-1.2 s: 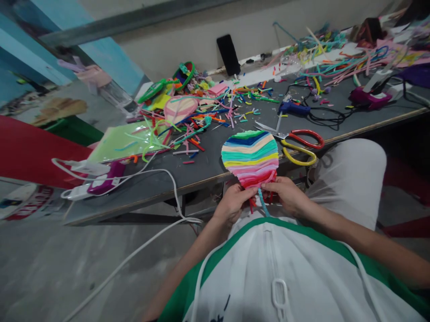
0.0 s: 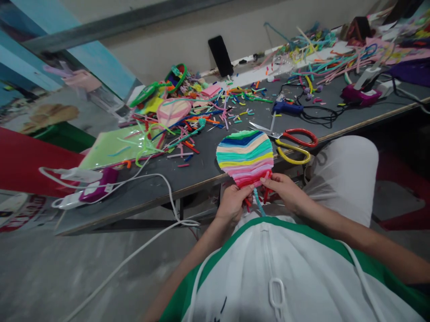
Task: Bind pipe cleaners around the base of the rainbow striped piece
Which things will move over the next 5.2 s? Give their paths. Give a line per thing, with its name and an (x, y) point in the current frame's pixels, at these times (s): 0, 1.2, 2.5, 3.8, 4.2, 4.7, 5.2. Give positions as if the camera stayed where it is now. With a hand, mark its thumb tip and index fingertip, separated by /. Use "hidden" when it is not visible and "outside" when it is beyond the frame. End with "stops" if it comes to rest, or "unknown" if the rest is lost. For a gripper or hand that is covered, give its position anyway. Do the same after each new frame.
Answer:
left hand: (255, 184)/(252, 193) (245, 178)/(254, 188) (260, 183)/(258, 188) (259, 185)/(258, 187) (257, 185)/(256, 189) (257, 184)/(258, 186) (258, 184)/(258, 184)
right hand: (261, 180)/(262, 186) (261, 178)/(263, 185) (268, 181)/(268, 183) (265, 180)/(265, 183) (265, 180)/(263, 183) (265, 179)/(267, 177) (270, 180)/(270, 181)

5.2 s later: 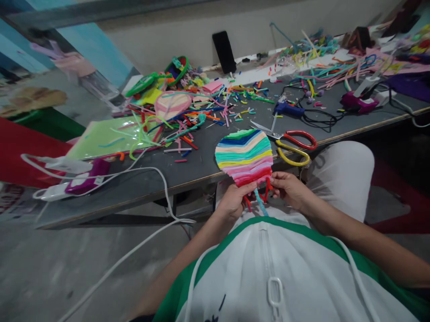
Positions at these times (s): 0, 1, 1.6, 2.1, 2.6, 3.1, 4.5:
rainbow striped pipe cleaner piece: (245, 157) (244, 157) (243, 156) (243, 156) (243, 155) (243, 156) (235, 150)
left hand: (257, 184)/(257, 184) (257, 184)/(257, 184) (242, 175)/(254, 184) (260, 184)/(259, 180) (260, 183)/(259, 184) (260, 182)/(259, 184) (231, 180)/(243, 186)
right hand: (269, 180)/(269, 181) (273, 175)/(267, 182) (267, 177)/(270, 183) (268, 179)/(266, 177) (272, 176)/(270, 178) (271, 177)/(272, 179) (272, 170)/(271, 175)

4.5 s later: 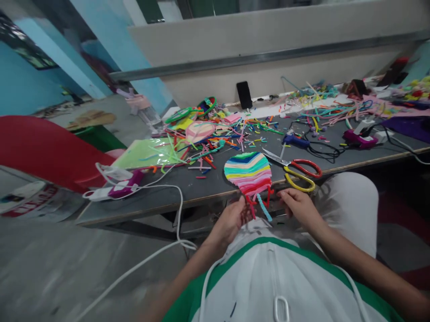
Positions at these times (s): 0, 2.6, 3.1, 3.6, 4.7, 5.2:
teal pipe cleaner with twisted end: (214, 149) hidden hidden (225, 139) (235, 155) (235, 155)
left hand: (245, 198)/(254, 205) (229, 229)/(234, 227) (230, 227)/(235, 224) (234, 225)/(238, 222) unknown

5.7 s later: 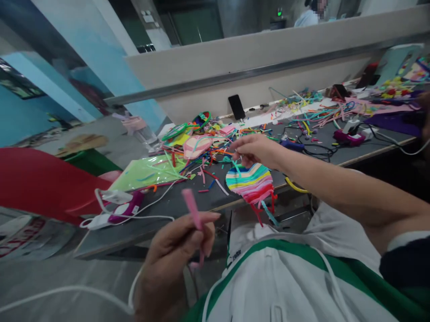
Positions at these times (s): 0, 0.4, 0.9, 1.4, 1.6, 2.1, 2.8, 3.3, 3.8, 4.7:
long pink pipe cleaner: (197, 222) (243, 233) (249, 231) (251, 215) (251, 214) (259, 207) (262, 198) (261, 196) (276, 184) (294, 174)
left hand: (209, 229)/(219, 216) (242, 239)/(249, 235) (245, 237)/(250, 235) (246, 222)/(246, 230) (245, 221)/(246, 226) (253, 213)/(254, 217) (258, 214)/(259, 214) (261, 208)/(262, 206) unknown
right hand: (238, 155)/(232, 150) (284, 200)/(281, 201) (272, 203)/(268, 202) (283, 213)/(271, 201) (279, 209)/(272, 202) (278, 208)/(272, 204) (270, 192)/(269, 192) (271, 192)/(270, 196) (297, 167)/(297, 167) (324, 152)/(327, 150)

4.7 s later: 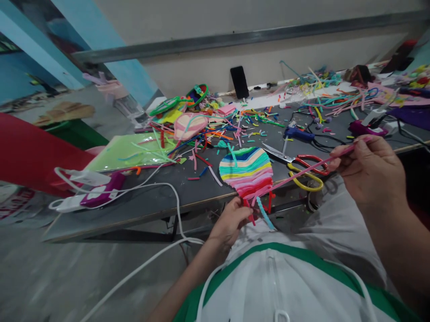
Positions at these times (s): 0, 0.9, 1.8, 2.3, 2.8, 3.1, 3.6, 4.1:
long pink pipe cleaner: (306, 171) (307, 175) (255, 199) (259, 205) (301, 192) (286, 183) (275, 185) (267, 193)
left hand: (256, 210)/(254, 202) (250, 198)/(252, 200) (252, 209)/(248, 199) (245, 205)/(243, 200) (245, 206)/(243, 204) (252, 207)/(251, 208) (241, 202)/(241, 204) (241, 204)/(241, 202)
right hand: (354, 147)/(358, 143) (358, 150)/(366, 147) (262, 195)/(250, 196) (261, 201)/(247, 200) (294, 218)/(299, 201) (264, 209)/(260, 214) (257, 202)/(255, 206) (255, 204)/(253, 208)

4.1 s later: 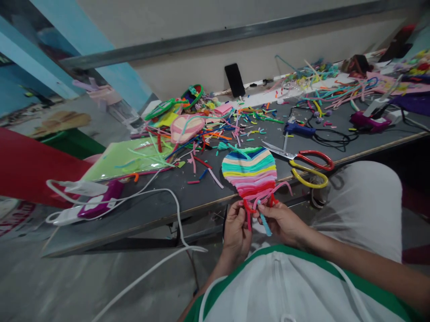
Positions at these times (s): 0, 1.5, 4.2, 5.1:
long pink pipe cleaner: (271, 192) (267, 197) (245, 202) (260, 178)
left hand: (244, 206)/(244, 204) (250, 210)/(237, 198) (250, 206)/(248, 205) (257, 178)/(261, 181)
right hand: (259, 205)/(257, 209) (260, 211)/(260, 211) (273, 185)/(267, 187) (267, 175)/(263, 178)

